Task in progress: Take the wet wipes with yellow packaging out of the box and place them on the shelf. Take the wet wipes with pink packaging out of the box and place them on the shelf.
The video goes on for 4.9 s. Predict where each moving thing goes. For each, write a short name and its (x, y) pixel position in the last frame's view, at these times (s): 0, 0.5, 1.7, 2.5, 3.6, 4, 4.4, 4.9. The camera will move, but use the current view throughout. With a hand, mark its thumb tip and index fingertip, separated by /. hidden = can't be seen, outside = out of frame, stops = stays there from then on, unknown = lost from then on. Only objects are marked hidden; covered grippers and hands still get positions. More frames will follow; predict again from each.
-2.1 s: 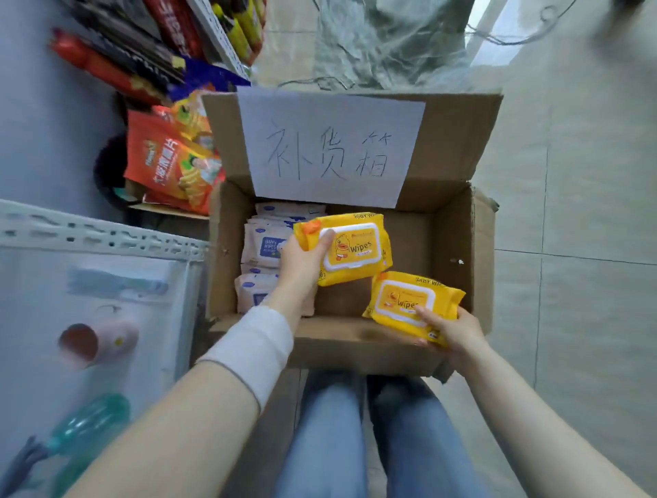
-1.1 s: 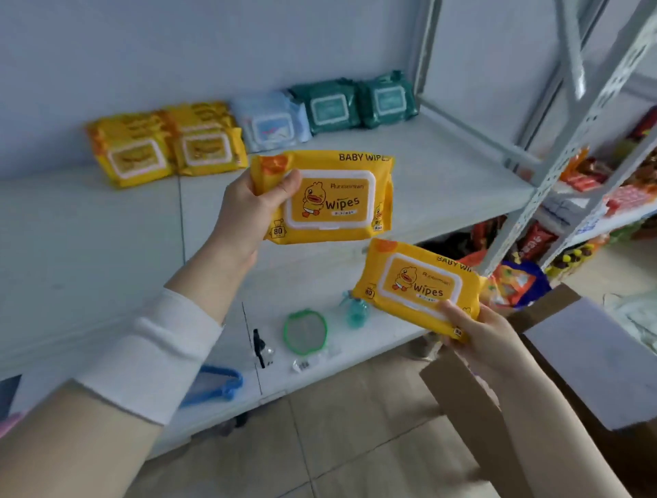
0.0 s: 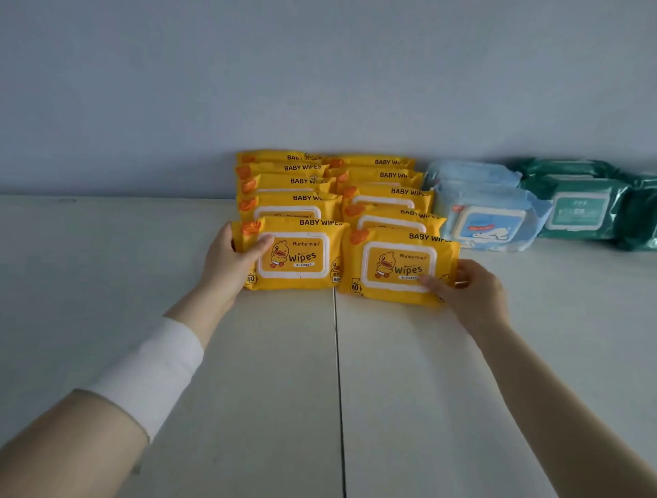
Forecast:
left hand: (274, 234)/(261, 231) (343, 240)/(338, 191) outside outside outside outside outside outside
right hand: (419, 274)/(440, 267) (484, 297)/(532, 256) outside outside outside outside unknown

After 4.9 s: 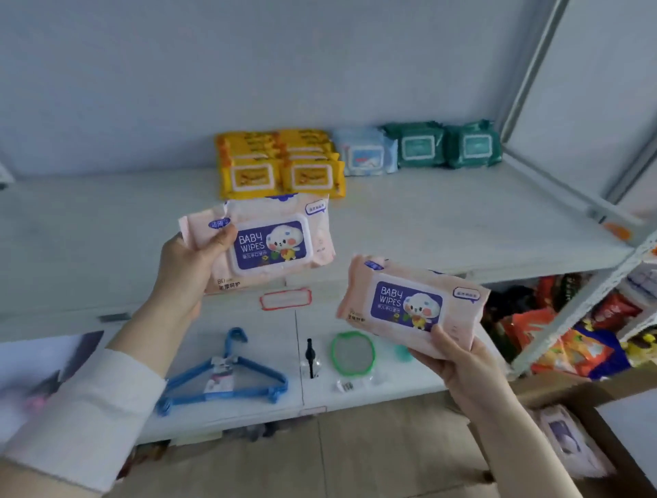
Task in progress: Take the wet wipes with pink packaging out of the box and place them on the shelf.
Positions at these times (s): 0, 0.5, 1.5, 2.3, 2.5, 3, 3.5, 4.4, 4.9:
pink baby wipes pack: (264, 243) (161, 216) (123, 164) (132, 164) (123, 154) stops
pink baby wipes pack: (413, 305) (251, 212) (193, 160) (192, 158) (186, 157) stops
pink baby wipes pack: hidden hidden hidden hidden hidden hidden (576, 443) (576, 443) (564, 449)
left hand: (233, 227)/(229, 223) (132, 203)/(131, 203) (103, 152)/(104, 151) (111, 154)/(88, 151) (108, 149)/(88, 132) (252, 164)/(246, 153) (535, 291)/(520, 272) (595, 434)/(584, 421) (563, 423)/(576, 419)
right hand: (435, 336)/(423, 313) (257, 218)/(268, 221) (197, 162)/(209, 159) (195, 171)/(220, 153) (187, 172)/(202, 155) (304, 171)/(314, 156) (590, 324)/(610, 333) (611, 492)/outside (546, 465)/(560, 480)

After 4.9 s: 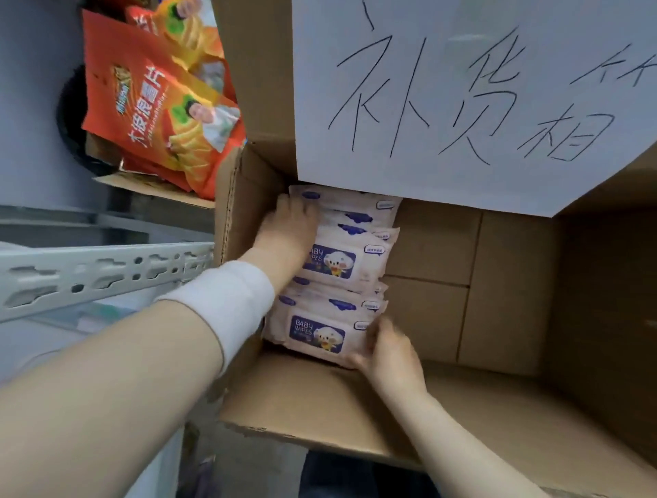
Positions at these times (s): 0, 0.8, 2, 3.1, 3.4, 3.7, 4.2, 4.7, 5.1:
pink baby wipes pack: (323, 329) (374, 371) hidden hidden hidden hidden hidden hidden hidden
left hand: (301, 239)/(306, 199) (313, 268)/(298, 242) unknown
right hand: (342, 352)/(369, 322) (386, 384)/(401, 359) unknown

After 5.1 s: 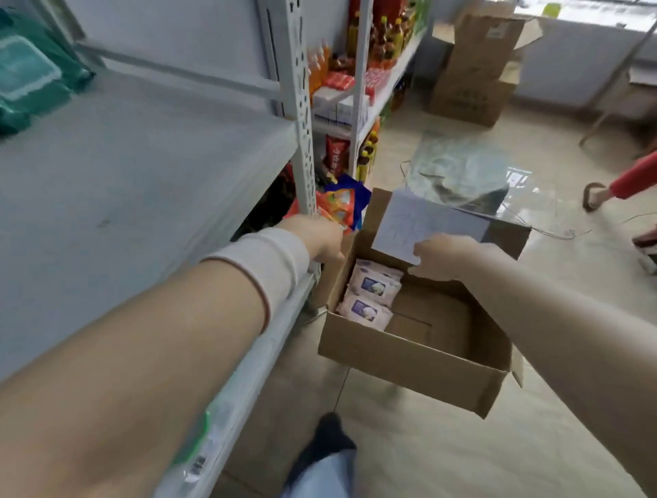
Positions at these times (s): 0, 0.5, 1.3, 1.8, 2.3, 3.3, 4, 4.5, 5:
pink baby wipes pack: (374, 286) (374, 286) (380, 288) (394, 265) (394, 256) hidden hidden hidden hidden
pink baby wipes pack: (364, 311) (364, 311) (365, 306) (404, 311) (451, 308) hidden hidden hidden hidden
left hand: (342, 254)/(330, 243) (385, 277)/(376, 269) (367, 282)/(369, 276) (384, 260)/(386, 256) (365, 248)/(360, 244) unknown
right hand: (410, 265)/(417, 257) (409, 310)/(415, 307) (371, 312)/(373, 312) (411, 316)/(410, 313) (465, 319)/(462, 313) unknown

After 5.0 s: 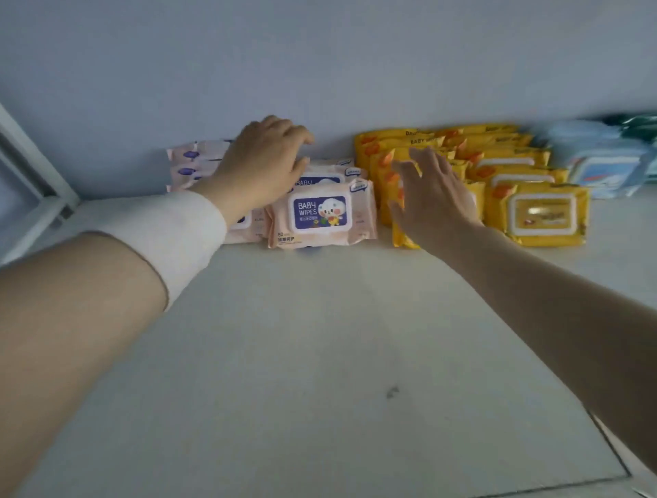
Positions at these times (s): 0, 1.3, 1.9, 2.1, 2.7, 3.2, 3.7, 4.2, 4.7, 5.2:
pink baby wipes pack: outside outside outside outside outside outside outside outside outside (228, 285)
pink baby wipes pack: outside outside outside outside outside outside outside outside outside (394, 289)
left hand: (304, 152)/(306, 132) outside outside outside outside outside outside outside (399, 490)/(419, 482) (168, 269)/(179, 263)
right hand: (392, 194)/(395, 153) outside outside outside outside outside outside outside outside (430, 308)/(402, 271)

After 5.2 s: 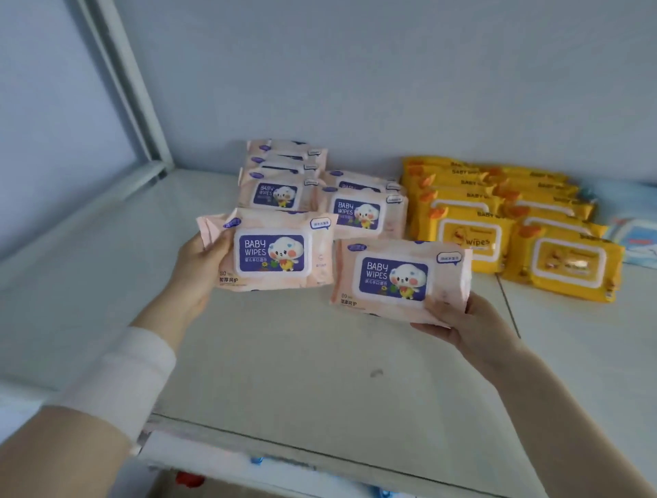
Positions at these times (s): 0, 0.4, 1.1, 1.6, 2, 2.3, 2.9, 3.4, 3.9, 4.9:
pink baby wipes pack: (271, 251) (271, 221) hidden hidden hidden hidden hidden hidden hidden hidden
pink baby wipes pack: (400, 280) (365, 231) (380, 243) hidden hidden hidden hidden hidden hidden hidden
left hand: (231, 227)/(240, 225) (247, 196)/(253, 197) (401, 212)/(415, 180) outside outside outside outside outside outside outside
right hand: (428, 306)/(419, 278) (385, 252)/(403, 245) (492, 263)/(520, 231) outside unknown

